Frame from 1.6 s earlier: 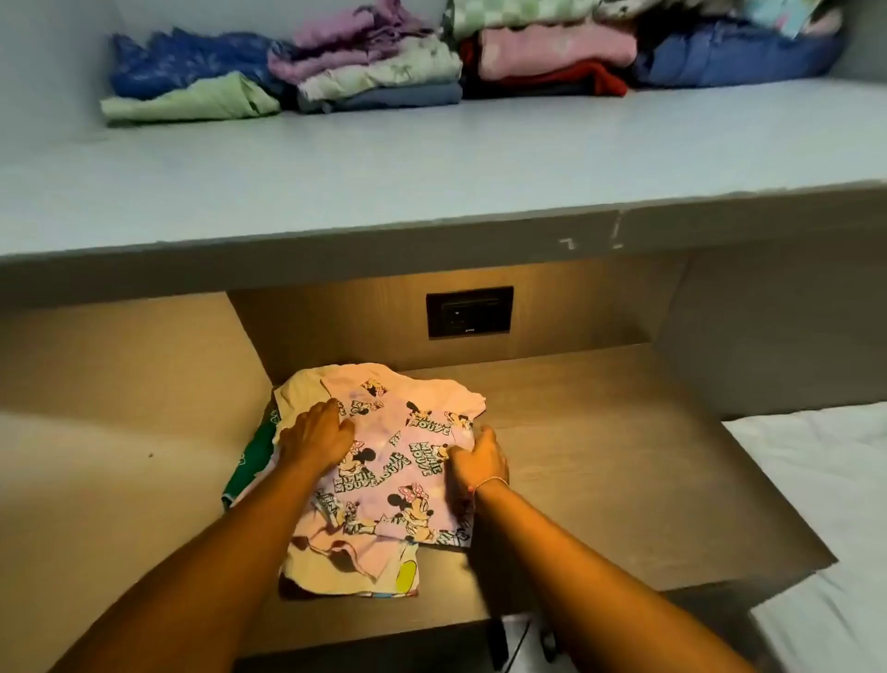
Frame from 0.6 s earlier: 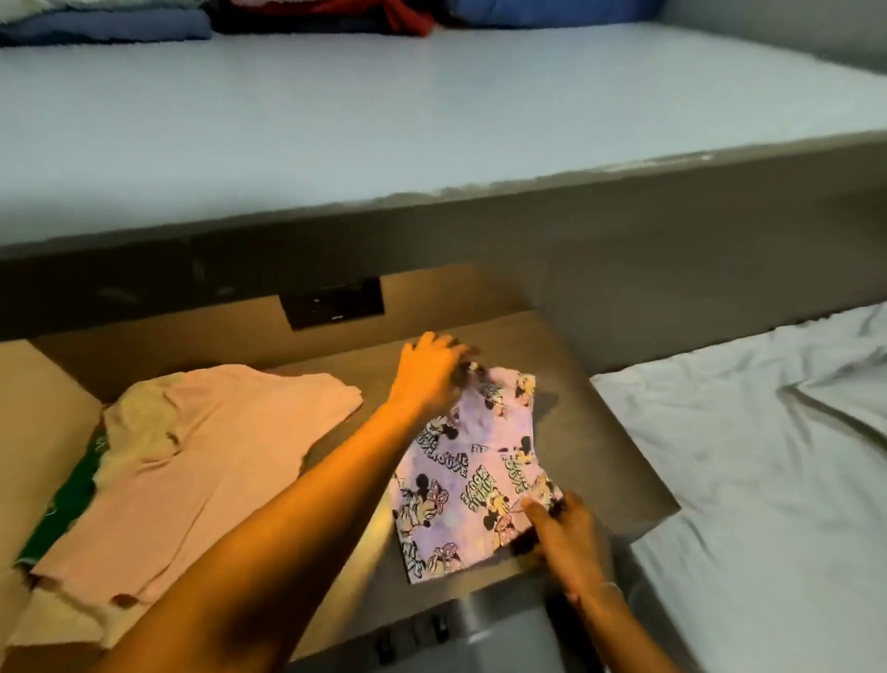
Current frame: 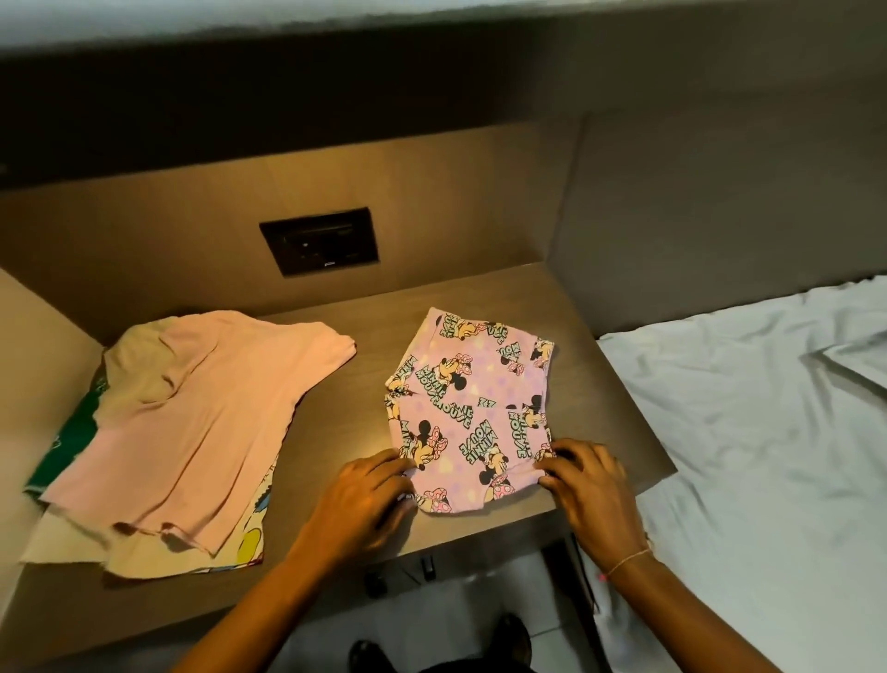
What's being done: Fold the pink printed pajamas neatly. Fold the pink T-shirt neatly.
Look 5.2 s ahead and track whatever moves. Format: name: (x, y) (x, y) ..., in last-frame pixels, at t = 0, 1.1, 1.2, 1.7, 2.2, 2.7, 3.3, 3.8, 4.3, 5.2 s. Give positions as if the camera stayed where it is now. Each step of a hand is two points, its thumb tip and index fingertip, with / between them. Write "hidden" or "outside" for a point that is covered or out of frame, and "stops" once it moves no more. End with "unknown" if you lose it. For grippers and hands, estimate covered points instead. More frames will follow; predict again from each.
pink Minnie Mouse pajama shorts: (468, 412) (458, 420) (448, 439) (431, 470) (420, 464) (456, 450) (590, 419) (557, 431) stops
pink T-shirt with floral print: (201, 430) (201, 430) (201, 430) (201, 430) (201, 430) (201, 430) (201, 430) (201, 430) (196, 416) (229, 376)
left hand: (416, 504)/(414, 494) (435, 417)/(434, 406) (415, 432)/(425, 418) (417, 539)/(419, 503) (404, 432)/(384, 424) (422, 435)/(411, 432) (572, 460)/(552, 404) (352, 464)/(329, 420) (171, 543)/(164, 530) (33, 301)/(50, 302)
right hand: (542, 482)/(545, 467) (498, 461)/(496, 442) (478, 489)/(476, 460) (496, 533)/(467, 500) (456, 450)/(468, 417) (492, 455)/(506, 428) (602, 441)/(609, 395) (455, 417)/(450, 380) (306, 410)/(289, 388) (353, 247)/(317, 237)

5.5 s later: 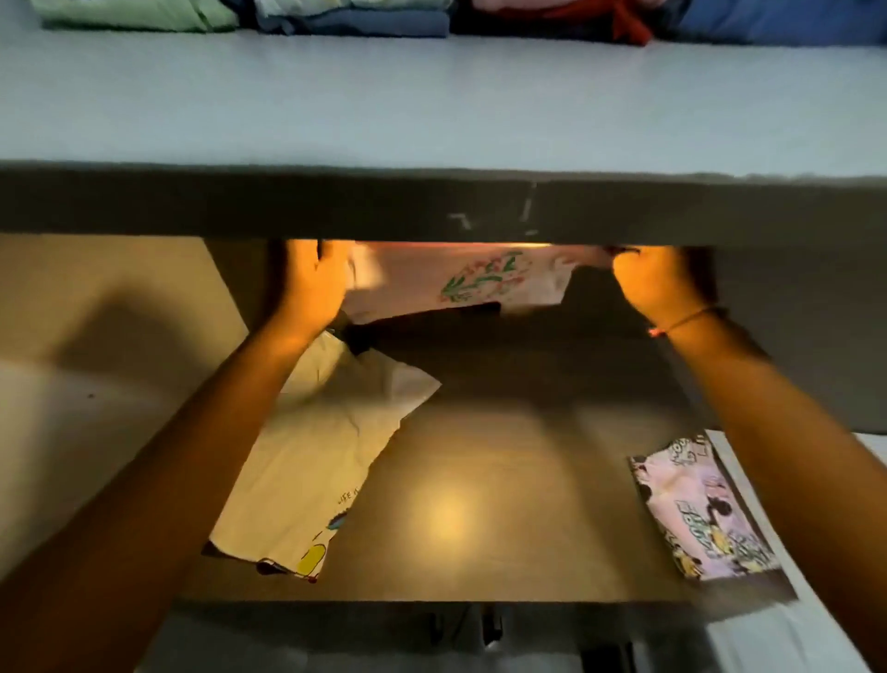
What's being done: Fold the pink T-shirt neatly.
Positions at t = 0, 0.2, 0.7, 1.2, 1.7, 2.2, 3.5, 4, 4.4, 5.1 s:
pink T-shirt with floral print: (464, 278) (498, 361) (522, 510) (500, 482) (515, 506) (516, 500) (518, 490) (519, 469) (520, 473) (510, 500)
left hand: (334, 230)/(333, 214) (395, 411)/(398, 401) (484, 495)/(477, 452) (461, 471)/(446, 427) (414, 605)/(410, 603) (422, 450)/(415, 444) (470, 508)/(463, 470) (497, 425)/(499, 401) (501, 622)/(503, 557) (487, 448)/(482, 458)
right hand: (614, 247)/(609, 241) (643, 430)/(611, 394) (583, 501)/(578, 453) (555, 472)/(557, 436) (653, 653)/(622, 602) (610, 464)/(605, 461) (616, 530)/(598, 501) (559, 607)/(537, 551) (557, 617)/(538, 564) (532, 458)/(530, 446)

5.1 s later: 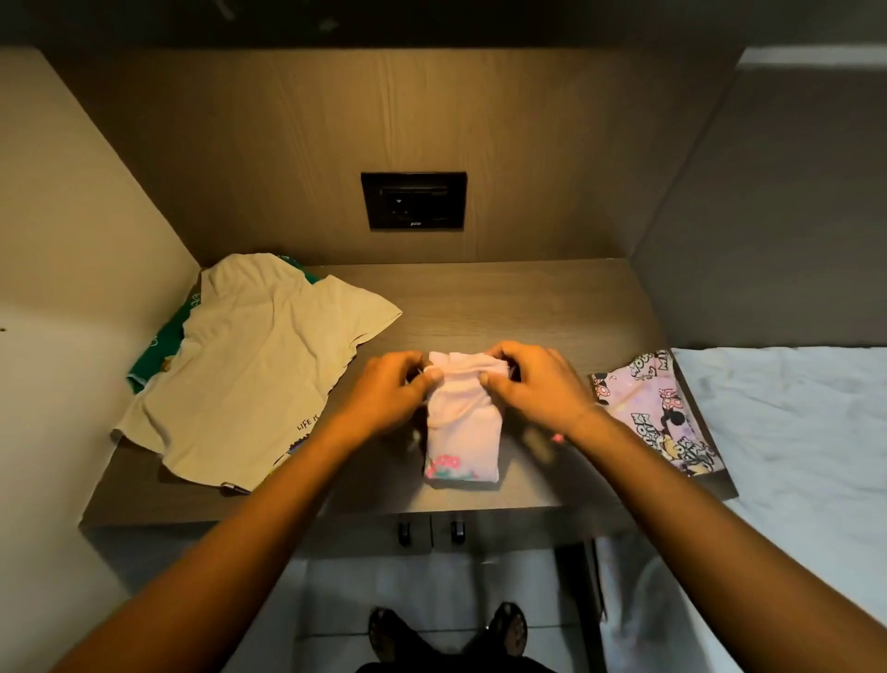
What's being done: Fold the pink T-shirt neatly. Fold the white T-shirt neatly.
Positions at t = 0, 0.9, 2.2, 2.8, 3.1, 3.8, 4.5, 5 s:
pink T-shirt with floral print: (463, 419) (464, 391) (638, 404) (652, 408) stops
off-white T-shirt with cartoon print: (252, 368) (252, 368) (252, 368) (241, 359) (223, 335) (356, 234) (448, 383) (446, 410)
left hand: (440, 369)/(436, 380) (449, 396)/(440, 357) (600, 427)/(579, 362) (263, 464)/(270, 467) (158, 418)/(166, 419) (215, 145)/(222, 178) (394, 433)/(390, 405) (385, 404)/(369, 366)
right hand: (485, 378)/(485, 366) (487, 399)/(493, 371) (647, 395)/(661, 349) (325, 421)/(304, 397) (332, 347)/(315, 335) (549, 151)/(549, 164) (509, 438)/(507, 397) (502, 404)/(511, 363)

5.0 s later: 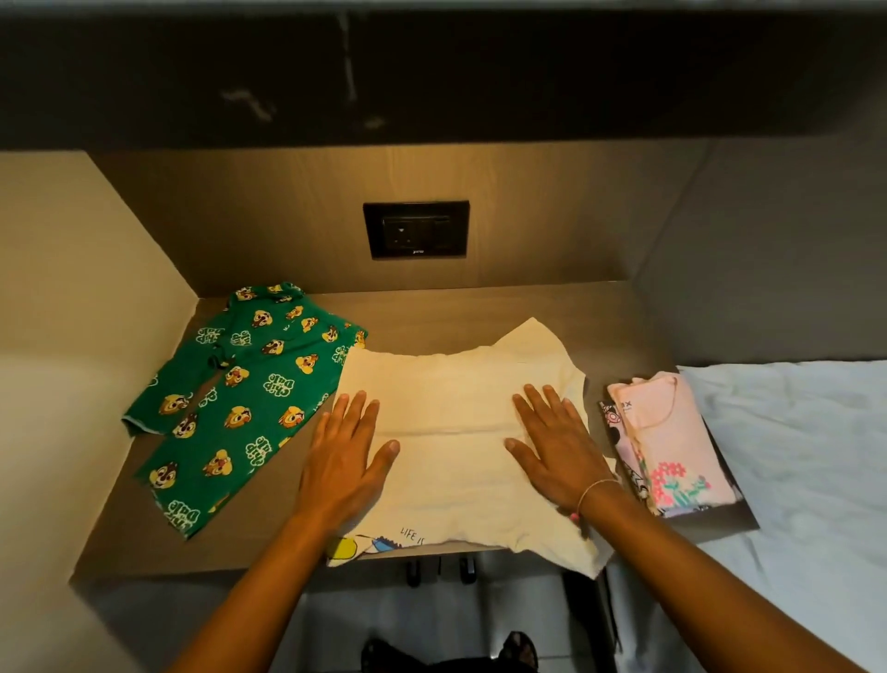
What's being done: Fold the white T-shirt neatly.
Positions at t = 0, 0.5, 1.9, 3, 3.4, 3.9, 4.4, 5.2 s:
off-white T-shirt with cartoon print: (455, 444) (454, 438) (467, 445) (479, 430) (482, 422) (480, 445) (474, 456) (466, 413)
left hand: (392, 439)/(374, 399) (362, 414)/(361, 415) (398, 414)/(391, 386) (424, 412)/(418, 372) (465, 365)/(458, 334) (466, 550)/(471, 521) (452, 463)/(454, 473) (456, 413)/(442, 424)
right hand: (512, 436)/(519, 392) (536, 408)/(538, 405) (537, 407)/(527, 371) (568, 490)/(548, 455) (524, 518)/(502, 475) (535, 558)/(512, 526) (506, 455)/(510, 446) (476, 423)/(493, 416)

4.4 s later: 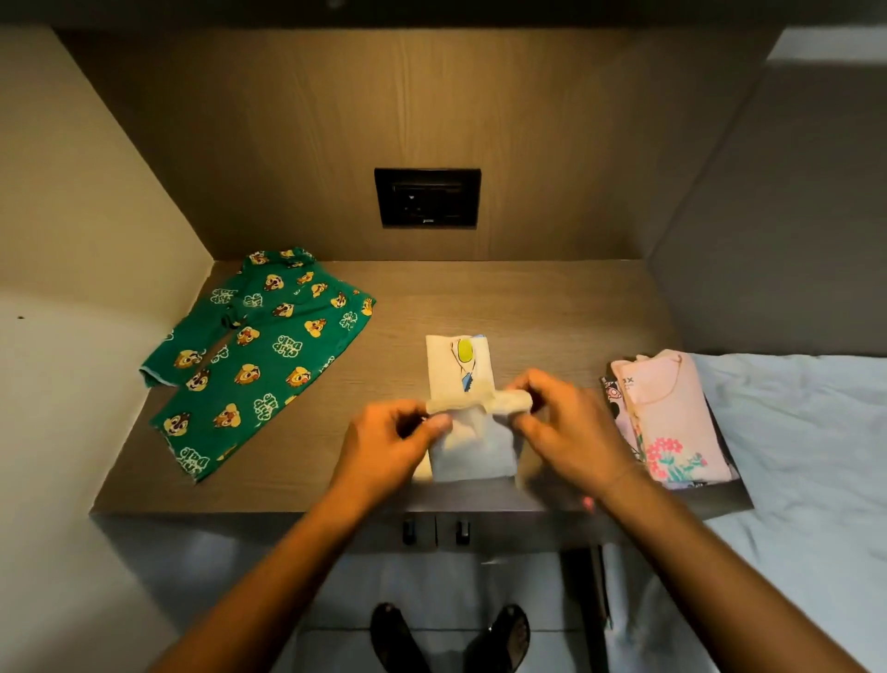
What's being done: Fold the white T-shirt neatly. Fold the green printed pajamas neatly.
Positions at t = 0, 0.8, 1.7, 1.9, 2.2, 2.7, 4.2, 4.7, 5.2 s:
off-white T-shirt with cartoon print: (467, 412) (467, 379) (681, 408) (686, 412) (666, 416) (676, 416) stops
green chipmunk-print pajama pants: (252, 354) (252, 354) (252, 354) (252, 354) (252, 354) (252, 354) (435, 406) (433, 400) (433, 395)
left hand: (447, 421)/(448, 431) (457, 380)/(442, 390) (675, 435)/(649, 364) (677, 453)/(649, 364) (664, 459)/(640, 370) (370, 429)/(356, 386) (325, 450)/(328, 457) (394, 326)/(388, 296) (319, 451)/(329, 427)
right hand: (500, 416)/(504, 407) (476, 390)/(493, 385) (697, 417)/(712, 371) (710, 407)/(733, 370) (674, 402)/(692, 361) (477, 384)/(478, 341) (502, 466)/(513, 467) (499, 371)/(519, 337) (493, 478)/(492, 457)

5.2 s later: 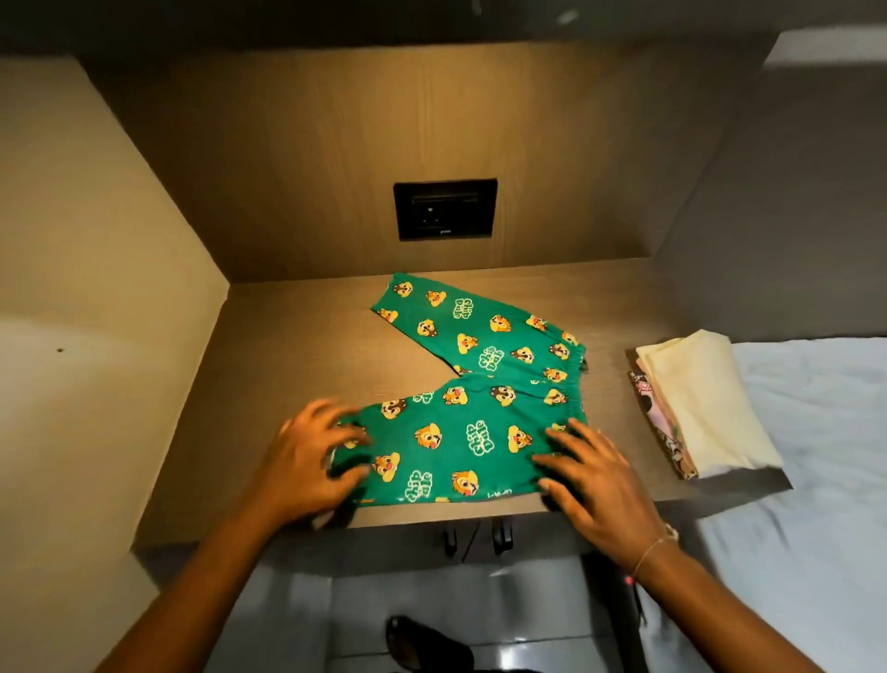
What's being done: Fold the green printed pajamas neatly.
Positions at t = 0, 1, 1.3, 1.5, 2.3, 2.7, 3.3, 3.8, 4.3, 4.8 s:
green chipmunk-print pajama pants: (464, 402) (483, 421) (496, 413) (500, 411) (478, 414) (488, 423) (480, 406) (508, 430) (717, 373) (688, 409)
left hand: (366, 467)/(370, 442) (399, 330)/(399, 333) (436, 314)/(426, 307) (483, 401)/(466, 388) (468, 538)/(477, 506) (465, 410)/(460, 403) (459, 405)/(432, 405) (485, 440)/(483, 379) (693, 392)/(673, 333) (694, 404)/(673, 357)
right hand: (542, 479)/(535, 459) (579, 417)/(581, 412) (582, 406)/(591, 394) (575, 440)/(576, 420) (543, 524)/(522, 496) (526, 400)/(529, 385) (503, 409)/(523, 389) (548, 436)/(531, 388) (780, 384)/(771, 332) (717, 388)/(717, 351)

